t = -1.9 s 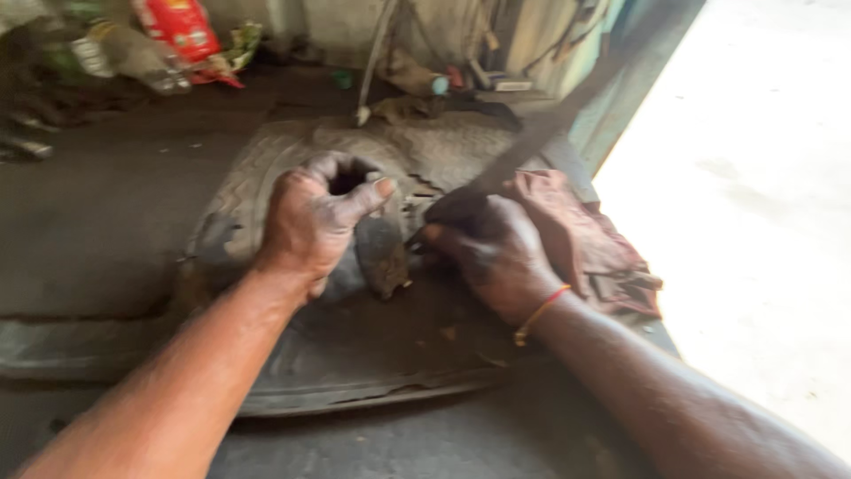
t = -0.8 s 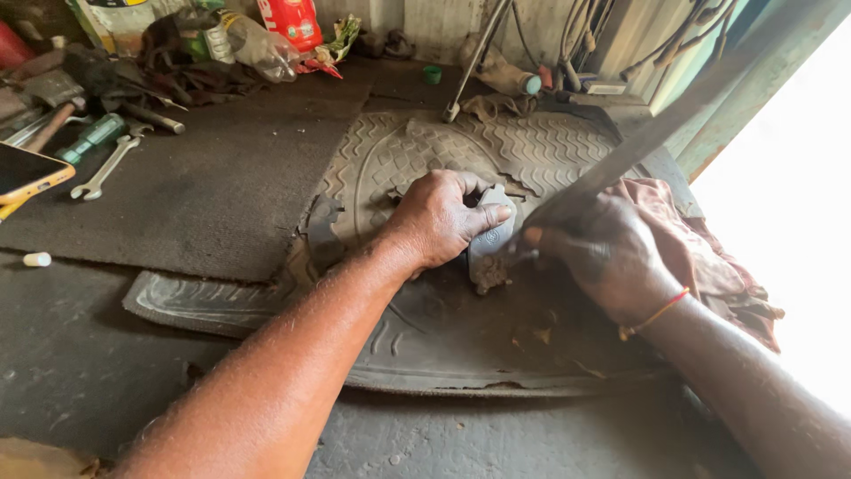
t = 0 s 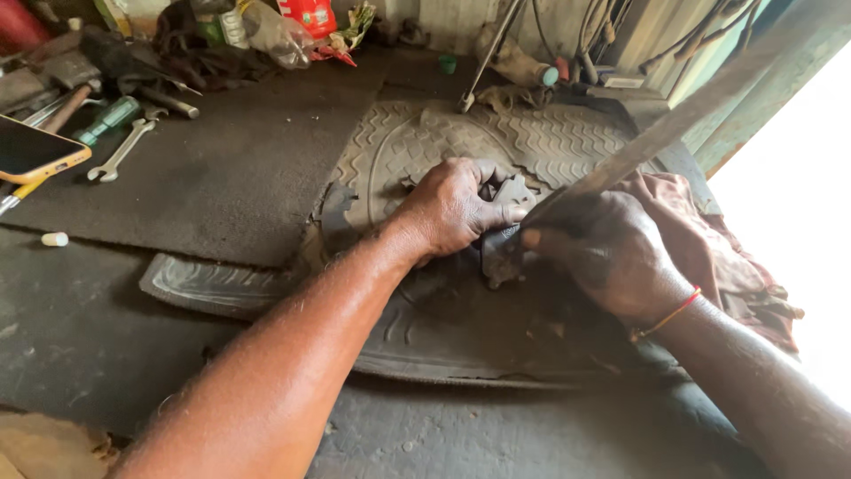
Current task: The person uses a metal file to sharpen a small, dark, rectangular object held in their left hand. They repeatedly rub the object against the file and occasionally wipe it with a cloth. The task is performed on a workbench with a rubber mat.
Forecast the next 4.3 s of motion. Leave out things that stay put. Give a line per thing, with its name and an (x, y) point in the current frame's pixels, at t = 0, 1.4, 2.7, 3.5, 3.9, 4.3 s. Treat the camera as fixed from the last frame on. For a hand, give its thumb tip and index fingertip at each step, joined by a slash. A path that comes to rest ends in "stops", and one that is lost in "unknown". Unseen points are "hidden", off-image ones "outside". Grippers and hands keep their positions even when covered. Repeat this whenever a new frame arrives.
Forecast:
small dark brake pad: (505, 233) (515, 286) (516, 277) (499, 218) (503, 216) (505, 225)
long flat metal file blade: (658, 136) (752, 117) (743, 142) (761, 219) (583, 313) (612, 305)
left hand: (518, 218)/(508, 200) (497, 258)/(524, 211) (489, 342)/(543, 230) (521, 275)/(510, 165) (527, 275)/(512, 161) (526, 290)/(511, 176)
right hand: (529, 246)/(527, 240) (605, 207)/(604, 193) (605, 207)/(599, 209) (612, 196)/(598, 180) (622, 207)/(590, 178) (675, 182)/(656, 132)

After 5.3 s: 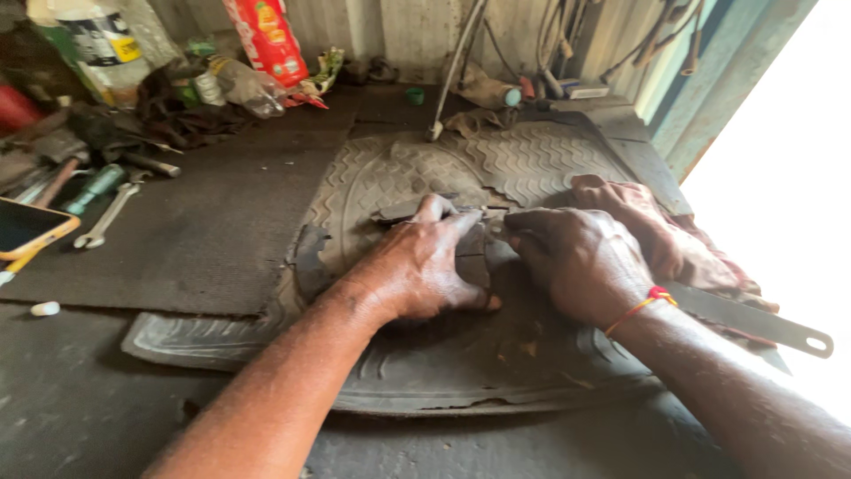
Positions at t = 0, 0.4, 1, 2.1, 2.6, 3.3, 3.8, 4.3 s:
long flat metal file blade: (658, 293) (666, 299) (680, 304) (675, 304) (677, 305) (676, 288) (683, 301) (725, 274)
left hand: (491, 313)/(477, 209) (494, 312)/(478, 210) (491, 313)/(475, 211) (488, 320)/(473, 213) (490, 321)/(473, 214) (486, 315)/(471, 217) (483, 315)/(468, 208) (449, 205)/(437, 184)
right hand: (515, 239)/(512, 228) (513, 268)/(509, 250) (517, 278)/(511, 265) (507, 267)/(502, 257) (506, 274)/(503, 263) (503, 254)/(503, 248) (506, 270)/(500, 256) (559, 212)/(562, 188)

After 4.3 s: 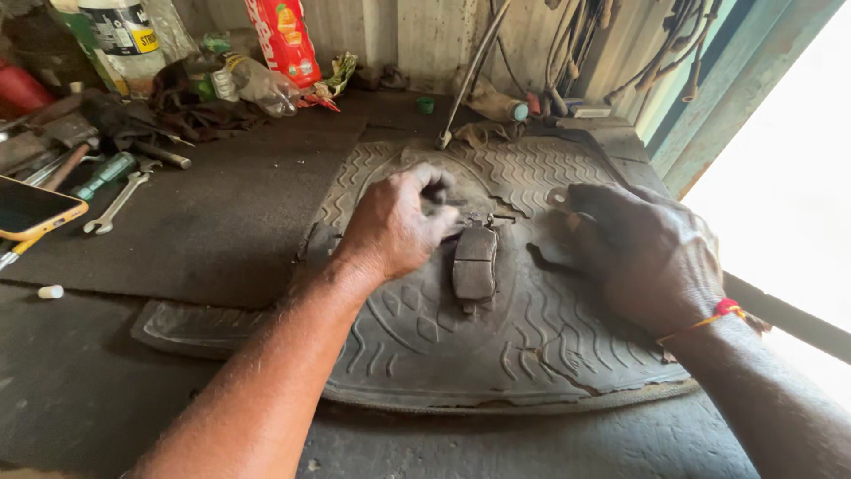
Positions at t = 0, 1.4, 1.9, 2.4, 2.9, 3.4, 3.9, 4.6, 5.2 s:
small dark brake pad: (475, 263) (467, 249) (458, 247) stops
long flat metal file blade: (725, 285) (652, 312) (677, 311) (667, 304) (655, 298) (657, 299) (661, 308) (656, 296) (655, 297)
left hand: (461, 208)/(449, 187) (481, 281)/(476, 238) (467, 274)/(459, 222) (472, 269)/(468, 213) (468, 268)/(460, 217) (470, 261)/(465, 207) (473, 266)/(466, 211) (471, 267)/(462, 211) (472, 270)/(469, 225)
right hand: (568, 220)/(571, 197) (513, 246)/(509, 236) (535, 258)/(523, 242) (522, 254)/(514, 238) (512, 251)/(507, 236) stops

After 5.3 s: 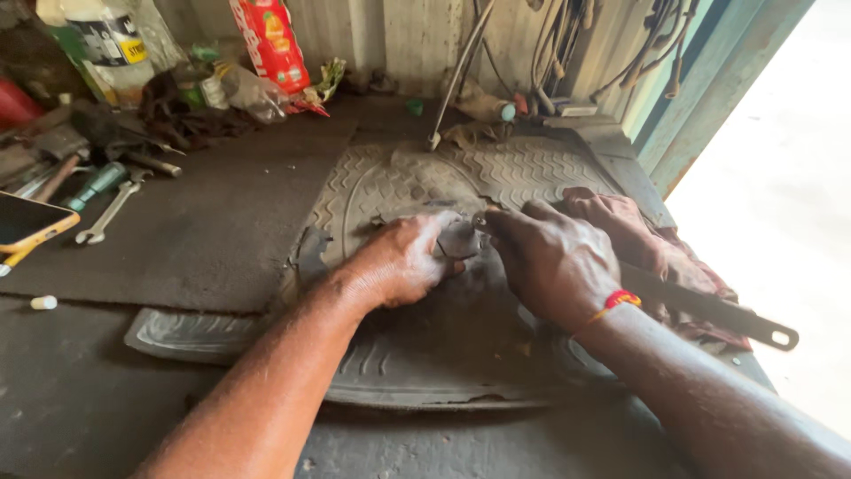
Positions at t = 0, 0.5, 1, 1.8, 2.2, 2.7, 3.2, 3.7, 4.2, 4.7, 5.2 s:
small dark brake pad: (452, 243) (448, 242) (448, 238) (448, 242) (450, 241) (448, 238) (451, 240) (453, 238) (454, 211) (448, 244) (449, 245)
long flat metal file blade: (636, 282) (653, 305) (647, 288) (667, 270) (625, 281) (654, 296) (623, 278) (636, 290) (672, 303) (653, 293) (637, 269)
left hand: (467, 261)/(465, 225) (465, 260)/(458, 204) (458, 261)/(450, 216) (458, 268)/(453, 216) (462, 266)/(457, 226) (461, 261)/(447, 211) (457, 261)/(459, 223) (464, 263)/(457, 222) (443, 231)/(467, 177) (453, 271)/(460, 215) (451, 270)/(471, 218)
right hand: (498, 238)/(492, 224) (500, 261)/(493, 241) (498, 245)/(491, 230) (528, 217)/(526, 190) (496, 235)/(484, 216) (502, 273)/(487, 257) (500, 233)/(480, 214) (504, 239)/(485, 221) (533, 243)/(523, 223) (524, 241)/(517, 222) (507, 243)/(489, 225)

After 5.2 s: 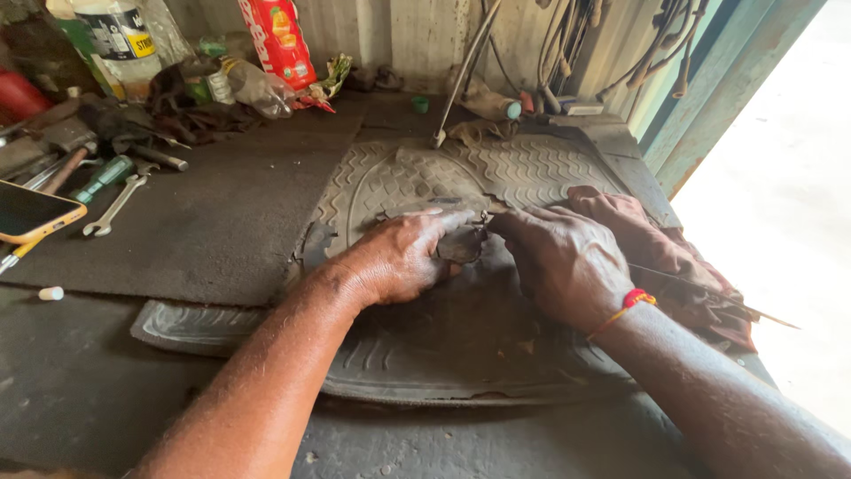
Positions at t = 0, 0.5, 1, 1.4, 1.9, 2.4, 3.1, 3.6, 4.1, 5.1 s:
long flat metal file blade: (645, 273) (654, 272) (649, 265) (649, 277) (644, 274) (630, 271) (653, 278) (668, 279) (642, 281) (642, 284)
left hand: (457, 272)/(477, 220) (458, 269)/(467, 207) (449, 270)/(456, 216) (449, 271)/(460, 217) (455, 269)/(461, 214) (457, 268)/(464, 209) (453, 267)/(450, 218) (446, 234)/(429, 221) (451, 245)/(432, 235) (451, 241)/(431, 233)
right hand: (514, 246)/(496, 227) (512, 261)/(496, 246) (513, 249)/(501, 240) (516, 261)/(489, 246) (514, 267)/(493, 247) (503, 278)/(488, 268) (514, 292)/(494, 279) (530, 263)/(522, 252) (507, 257)/(497, 246) (501, 259)/(493, 244)

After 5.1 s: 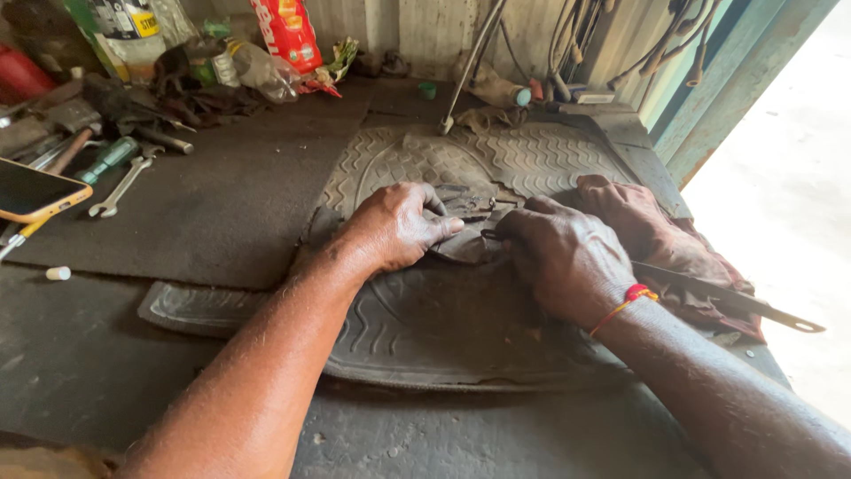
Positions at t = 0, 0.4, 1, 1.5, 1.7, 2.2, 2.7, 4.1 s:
long flat metal file blade: (652, 274) (656, 282) (648, 282) (655, 283) (685, 300) (684, 301) (683, 316) (668, 301)
left hand: (459, 228)/(438, 219) (459, 228)/(437, 220) (461, 256)/(463, 214) (463, 253)/(463, 214) (464, 250)/(460, 213) (463, 258)/(459, 209) (463, 266)/(459, 219) (463, 258)/(456, 214)
right hand: (509, 246)/(501, 231) (500, 281)/(494, 268) (516, 228)/(505, 215) (515, 237)/(503, 221) (522, 258)/(507, 242) (510, 262)/(511, 253) (526, 256)/(519, 241) (511, 250)/(501, 243)

